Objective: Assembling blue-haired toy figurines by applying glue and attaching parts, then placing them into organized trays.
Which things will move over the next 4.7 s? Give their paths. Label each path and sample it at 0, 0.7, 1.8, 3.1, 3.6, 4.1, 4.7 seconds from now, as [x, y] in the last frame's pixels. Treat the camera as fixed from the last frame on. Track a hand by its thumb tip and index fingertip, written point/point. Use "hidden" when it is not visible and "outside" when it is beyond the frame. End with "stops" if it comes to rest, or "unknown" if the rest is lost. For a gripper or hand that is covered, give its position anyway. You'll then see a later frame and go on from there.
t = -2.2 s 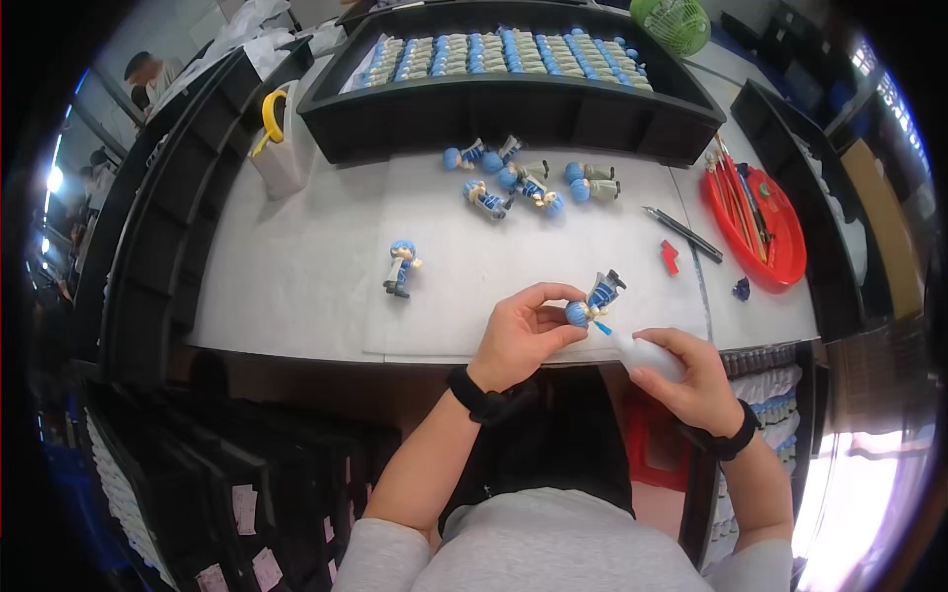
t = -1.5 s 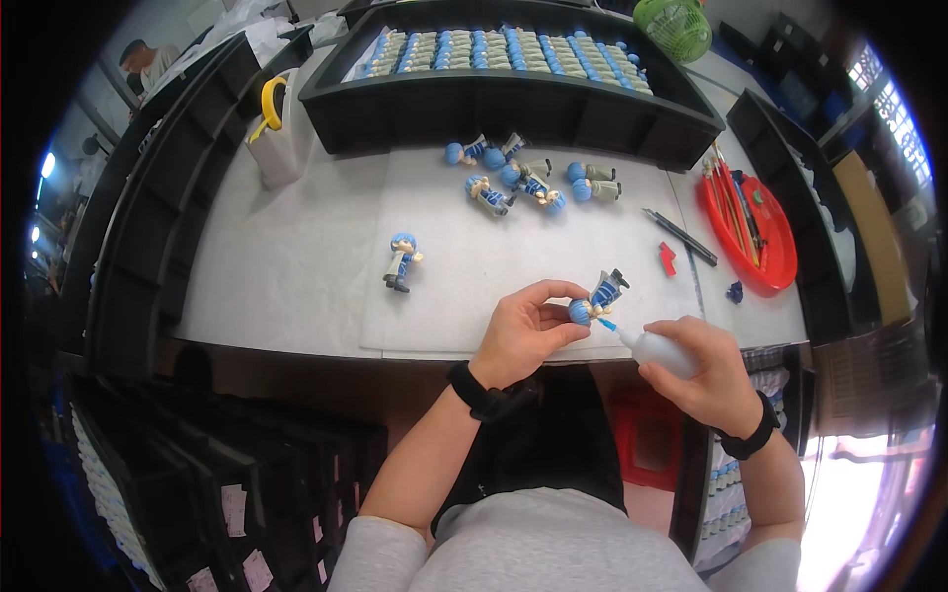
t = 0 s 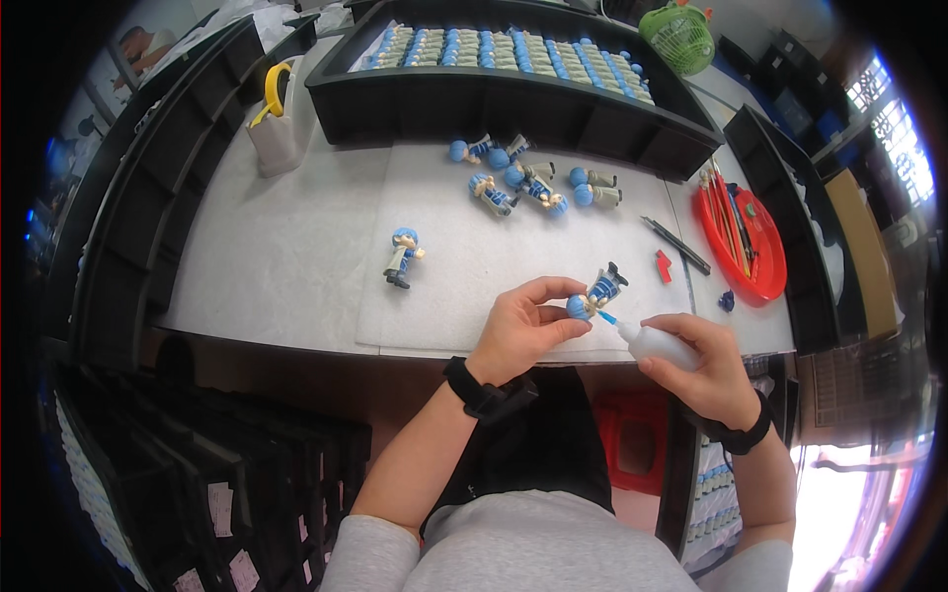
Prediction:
blue-haired toy figurine: [597, 293] [592, 291] [560, 310] [579, 309] [579, 309] [576, 310] [532, 331]
white glue bottle with blue nozzle: [659, 346] [695, 354] [770, 246] [781, 245] stops
left hand: [584, 326]/[585, 289] [561, 298]/[575, 286] [535, 310]/[545, 300] [556, 291]/[569, 277] [554, 290]/[562, 280] [548, 290]/[561, 282] [496, 294]/[510, 275]
right hand: [651, 363]/[655, 330] [701, 366]/[689, 326] [770, 247]/[781, 241] [581, 349]/[601, 319] [579, 351]/[600, 323] [577, 353]/[599, 324] [578, 355]/[570, 336]

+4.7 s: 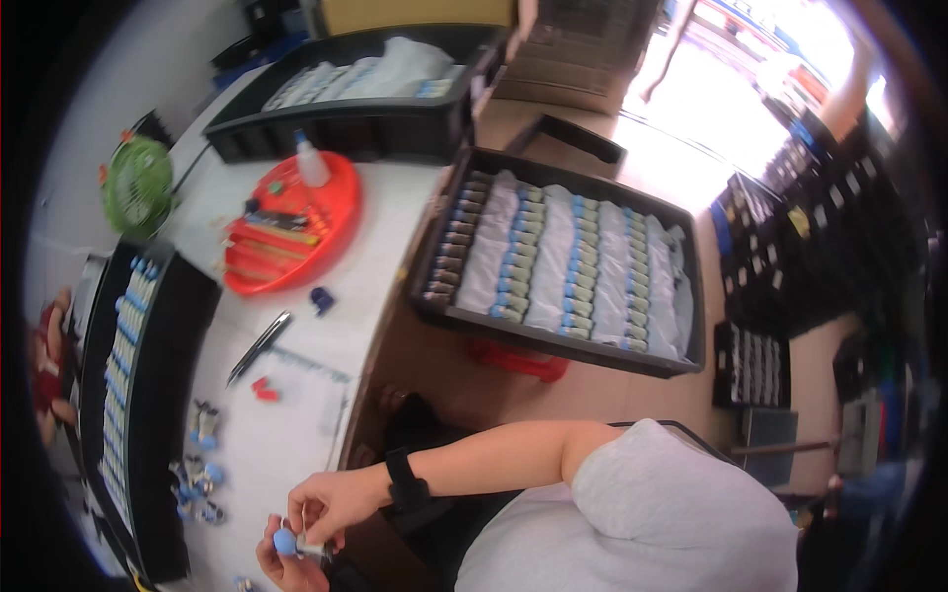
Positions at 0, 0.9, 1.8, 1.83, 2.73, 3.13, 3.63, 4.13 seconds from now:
blue-haired toy figurine: hidden hidden [250, 481] [262, 486] [283, 494] stops
left hand: [276, 549]/[265, 530] [275, 538]/[269, 525] [238, 480]/[224, 458] [245, 486]/[232, 463] [291, 508]/[257, 487] [290, 507]/[259, 488] [285, 509]/[263, 487] [267, 511]/[263, 488]
right hand: [312, 542]/[302, 531] [679, 303]/[680, 299] [352, 471]/[322, 447] [341, 486]/[309, 458] [307, 505]/[279, 477] [307, 504]/[277, 475] [311, 509]/[276, 472] [318, 508]/[279, 471]

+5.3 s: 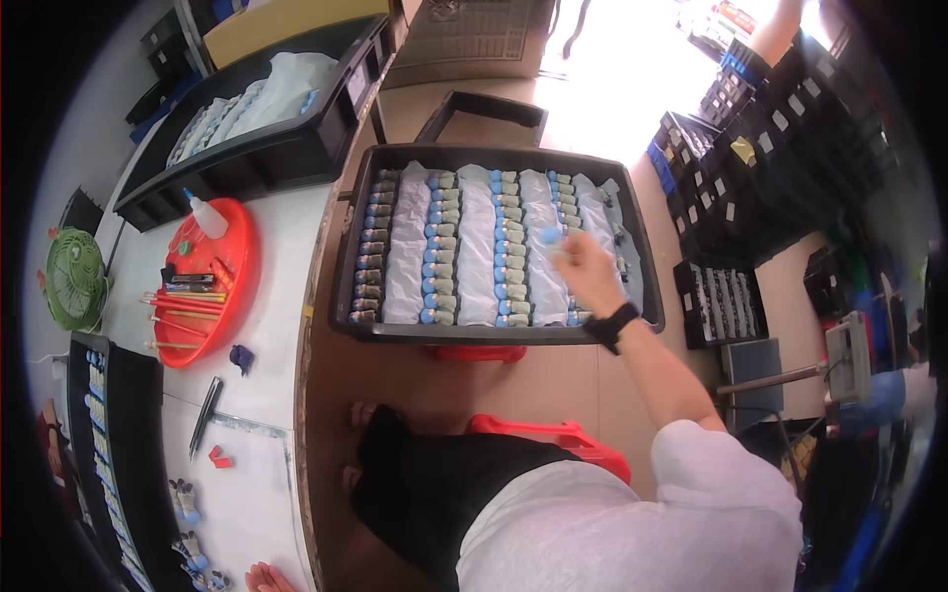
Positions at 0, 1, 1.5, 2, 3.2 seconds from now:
left hand: [260, 587]/[251, 572] [292, 591]/[279, 581] [306, 561]/[297, 554] [296, 520]/[273, 526] [621, 170]/[614, 170]
right hand: [557, 257]/[566, 250] [640, 293]/[646, 291] [704, 415]/[707, 415] [722, 444]/[714, 458] [698, 174]/[695, 177]

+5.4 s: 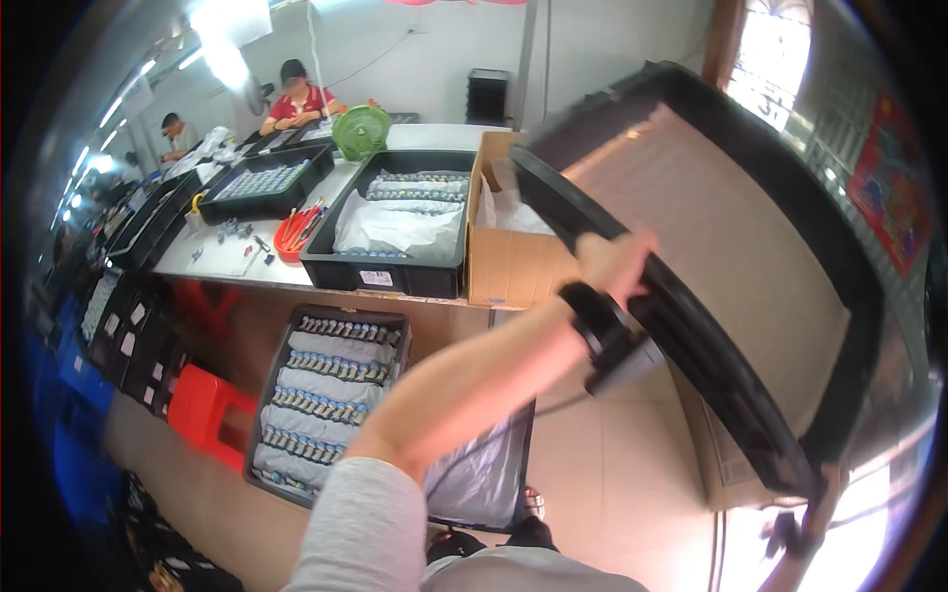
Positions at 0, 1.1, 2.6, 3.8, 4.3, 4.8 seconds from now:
black tray with rows of figurines and white paper: [326, 403] [326, 403] [334, 413] [365, 436] [372, 442] [376, 437]
empty black tray with brown liner: [711, 266] [535, 189] hidden hidden hidden hidden
left hand: [642, 242]/[635, 248] [373, 528]/[369, 528] [290, 506]/[289, 505] [374, 520]/[371, 520] [378, 513]/[369, 523] [379, 501]/[368, 512]
right hand: [803, 493]/[817, 470] [627, 420]/[628, 419] [392, 312]/[398, 327] [395, 306]/[401, 311] [419, 313]/[420, 304] [472, 343]/[474, 346]

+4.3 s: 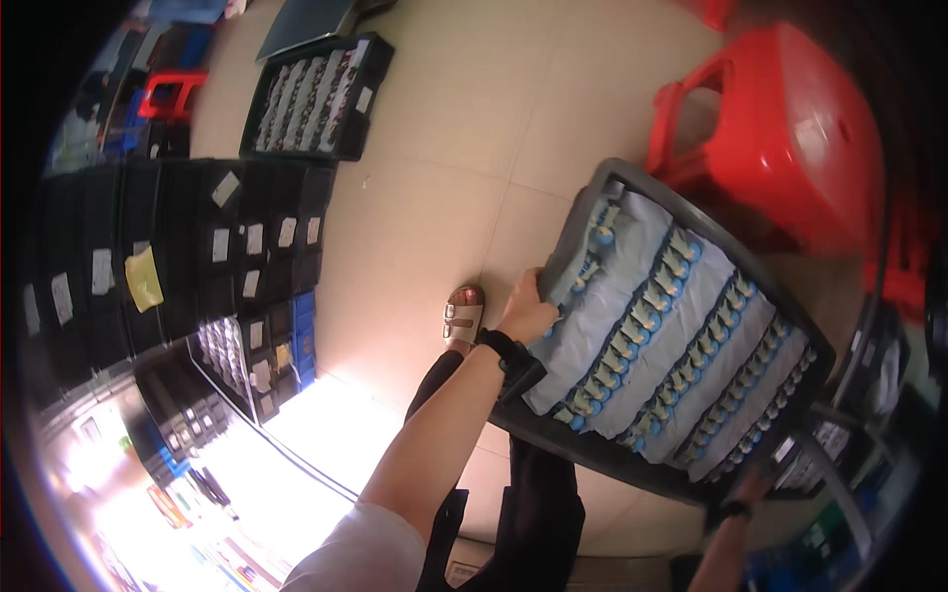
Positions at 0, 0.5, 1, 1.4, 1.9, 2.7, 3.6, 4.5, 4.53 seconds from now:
black tray with rows of figurines and white paper: [667, 340] [674, 343] [664, 344] [675, 335] [661, 343] [617, 420] stops
left hand: [548, 304]/[536, 266] [566, 332]/[555, 286] [550, 338]/[546, 295] [553, 333]/[552, 286] [518, 329]/[503, 268] unknown
right hand: [758, 463]/[766, 459] [687, 490]/[684, 483] [694, 468]/[684, 468] [708, 479]/[701, 475] [670, 452]/[664, 456] unknown

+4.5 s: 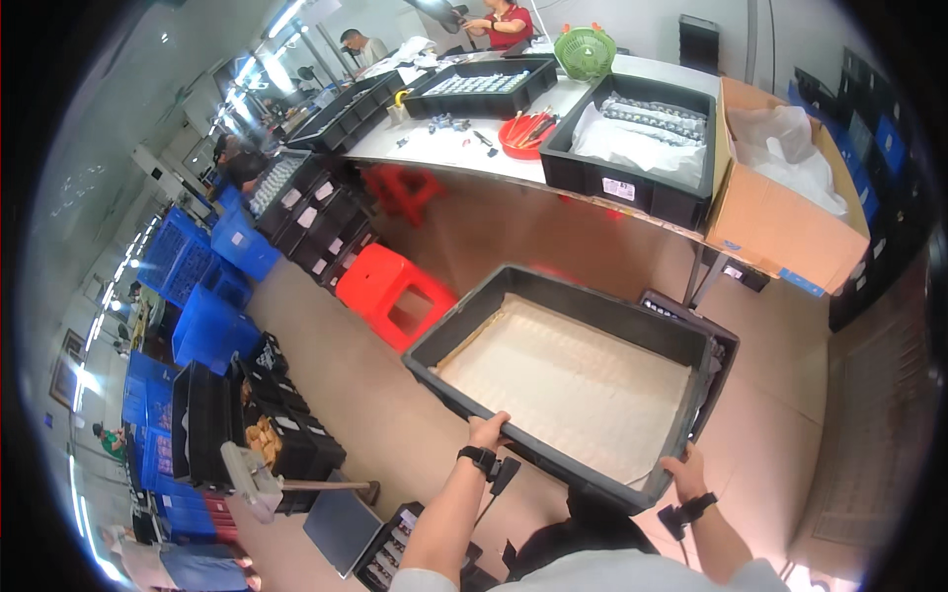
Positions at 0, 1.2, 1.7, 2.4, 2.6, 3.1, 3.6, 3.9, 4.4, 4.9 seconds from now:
empty black tray with brown liner: [563, 379] [524, 307] [556, 323] stops
white tissue paper sheet: [788, 163] [788, 163] [788, 163] [788, 163] [788, 163] [788, 163] [783, 224] [778, 227] [800, 111] [802, 84]
left hand: [506, 415]/[494, 414] [472, 329]/[459, 307] [459, 412]/[436, 405] [814, 440]/[816, 413] [858, 382]/[855, 354] [885, 283]/[859, 256] [862, 284]/[843, 273] [867, 240]/[847, 240] [869, 246]/[846, 197] [887, 153]/[869, 95]
right hand: [660, 461]/[663, 444] [566, 426]/[590, 415] [595, 439]/[617, 424] [828, 583]/[828, 580] [865, 520]/[871, 511] [928, 334]/[928, 320] [870, 221]/[861, 205] [850, 158]/[846, 157] unknown

